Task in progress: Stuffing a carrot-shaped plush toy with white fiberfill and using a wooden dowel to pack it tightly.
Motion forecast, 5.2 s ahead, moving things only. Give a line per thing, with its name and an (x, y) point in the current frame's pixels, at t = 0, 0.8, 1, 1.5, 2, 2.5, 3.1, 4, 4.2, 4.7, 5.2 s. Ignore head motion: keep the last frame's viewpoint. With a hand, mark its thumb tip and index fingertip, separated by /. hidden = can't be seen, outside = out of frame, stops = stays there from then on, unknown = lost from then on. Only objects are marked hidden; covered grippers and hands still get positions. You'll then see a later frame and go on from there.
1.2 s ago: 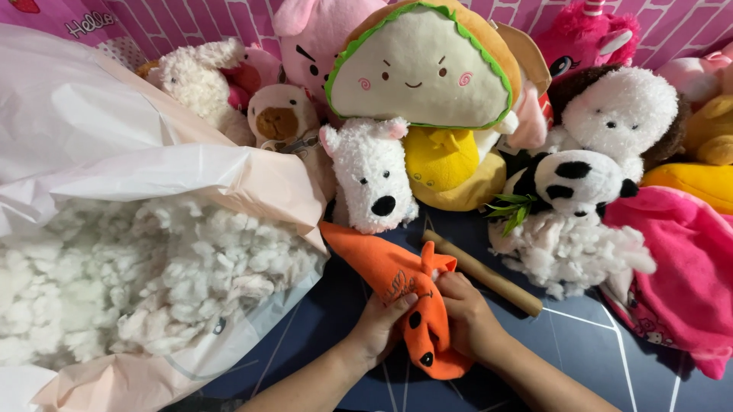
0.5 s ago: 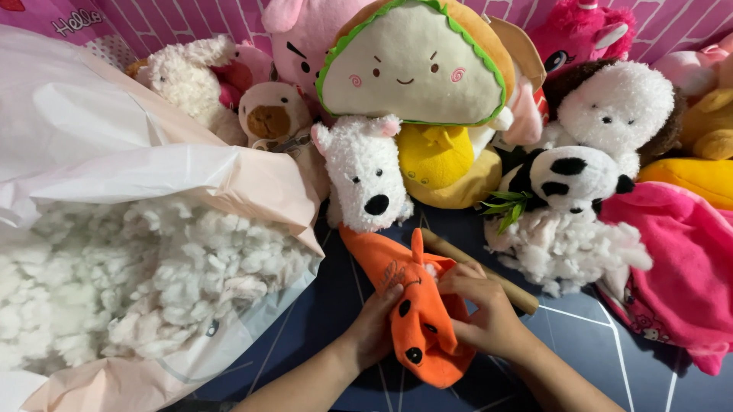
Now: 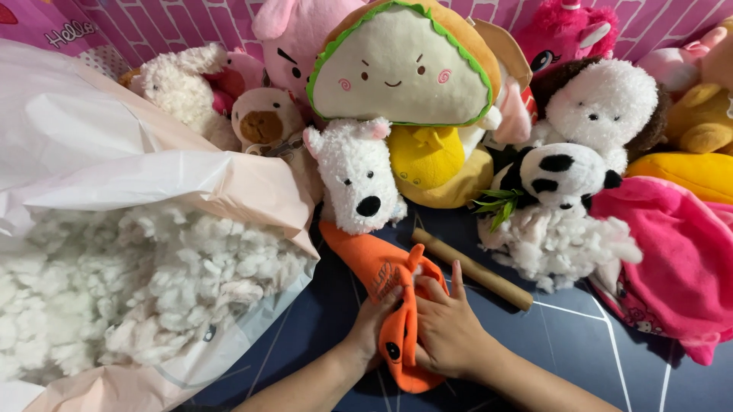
orange carrot plush toy: (396, 292) (414, 296) (414, 296) (410, 296) (410, 297) (410, 299) (412, 306) (418, 302) (418, 299) (419, 284) (416, 285)
wooden dowel: (472, 269) (468, 265) (493, 255) (488, 306) hidden hidden (492, 331) (481, 332) (491, 326) (494, 339) (469, 337)
left hand: (403, 284)/(420, 267) (389, 276)/(424, 270) (391, 276)/(420, 267) (388, 273)/(420, 266) (401, 280)/(417, 273) (406, 292)/(422, 278) (388, 291)/(428, 270) (400, 299)/(421, 288) (401, 301)/(423, 294) (402, 284)/(423, 277) (413, 292)/(432, 290)
right hand: (399, 339)/(396, 309) (482, 286)/(477, 251) (515, 281)/(504, 254) (514, 321)/(492, 298) (446, 342)/(425, 313) (444, 346)/(425, 317) (533, 362)/(517, 343) (484, 345)/(474, 332) (510, 345)/(497, 327) (523, 364)/(506, 342) (474, 354)/(464, 331)

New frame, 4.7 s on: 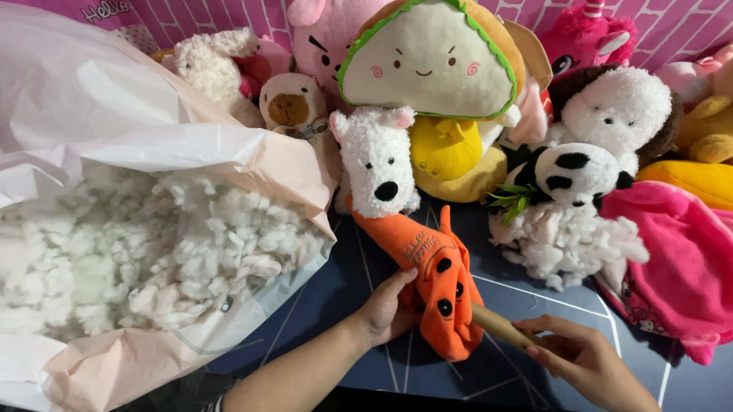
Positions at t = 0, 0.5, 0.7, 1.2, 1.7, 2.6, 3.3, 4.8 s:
orange carrot plush toy: (433, 269) (430, 270) (431, 270) (429, 270) (430, 274) (428, 280) (418, 280) (428, 278)
wooden dowel: (502, 327) (478, 323) (477, 316) (477, 312) (498, 332) (480, 326) (456, 306) (547, 307)
left hand: (417, 268)/(437, 263) (428, 276)/(445, 275) (431, 279)/(450, 280) (431, 284)/(448, 287) (433, 296)/(447, 286) (445, 312)/(457, 294) (447, 329)/(458, 316) (438, 298)/(450, 284)
right hand: (529, 350)/(513, 330) (483, 338)/(474, 316) (469, 326)/(460, 306) (476, 324)/(460, 300) (515, 353)/(501, 334) (484, 336)/(474, 320) (446, 315)/(440, 294) (609, 241)/(620, 224)

